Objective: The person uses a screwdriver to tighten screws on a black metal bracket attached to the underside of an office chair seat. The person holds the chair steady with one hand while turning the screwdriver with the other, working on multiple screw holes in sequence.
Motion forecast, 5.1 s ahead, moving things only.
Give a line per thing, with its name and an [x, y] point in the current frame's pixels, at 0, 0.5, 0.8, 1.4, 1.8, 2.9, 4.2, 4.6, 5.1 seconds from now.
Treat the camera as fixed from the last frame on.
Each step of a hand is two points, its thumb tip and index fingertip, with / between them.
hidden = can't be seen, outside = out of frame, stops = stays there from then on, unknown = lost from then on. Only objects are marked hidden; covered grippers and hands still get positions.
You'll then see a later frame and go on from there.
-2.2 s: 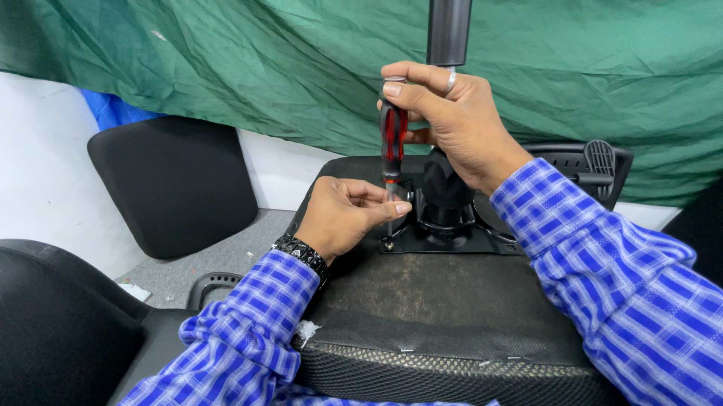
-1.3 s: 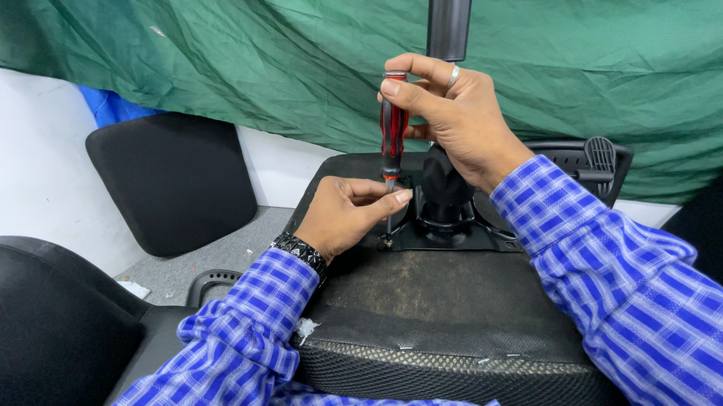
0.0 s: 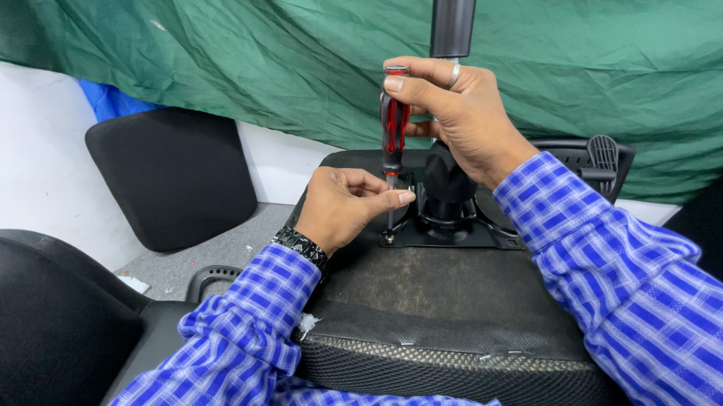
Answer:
left hand: [404, 196]/[391, 199] [406, 197]/[392, 199] [405, 197]/[394, 197] [407, 198]/[393, 197] [404, 199]/[398, 196] [397, 240]/[380, 240] stops
right hand: [396, 84]/[387, 73] [392, 93]/[386, 73] [390, 100]/[387, 74] [391, 97]/[388, 74] [393, 95]/[389, 56] [392, 99]/[390, 58] [390, 95]/[398, 57] [392, 93]/[400, 58] [403, 87]/[397, 55]

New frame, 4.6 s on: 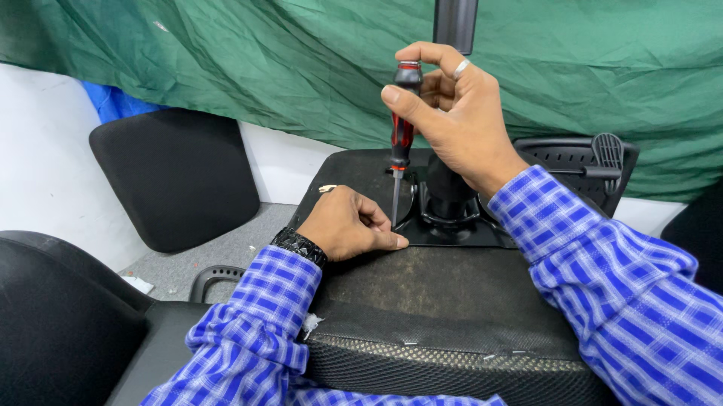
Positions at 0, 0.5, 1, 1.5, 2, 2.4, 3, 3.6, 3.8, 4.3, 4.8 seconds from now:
right hand: [391, 96]/[399, 61] [403, 90]/[396, 58] [399, 93]/[396, 56] [398, 96]/[398, 57] [396, 96]/[397, 59] [407, 91]/[401, 59] [397, 95]/[396, 59] stops

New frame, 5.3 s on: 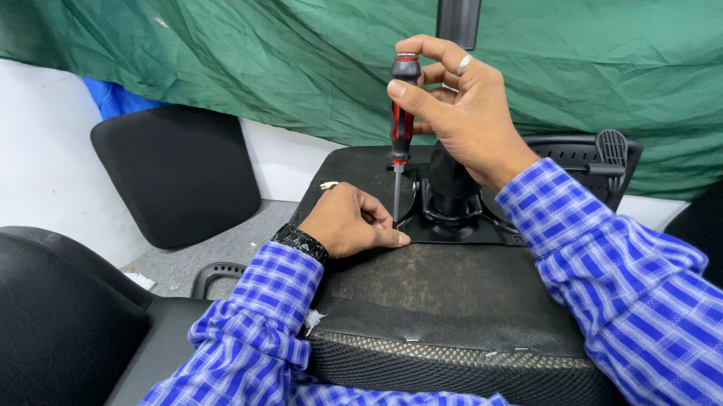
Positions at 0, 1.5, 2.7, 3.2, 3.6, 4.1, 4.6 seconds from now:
right hand: [400, 92]/[401, 52] [407, 87]/[403, 51] [402, 93]/[403, 52] [406, 92]/[404, 53] [407, 90]/[404, 55] [414, 86]/[408, 53] [415, 84]/[407, 52]

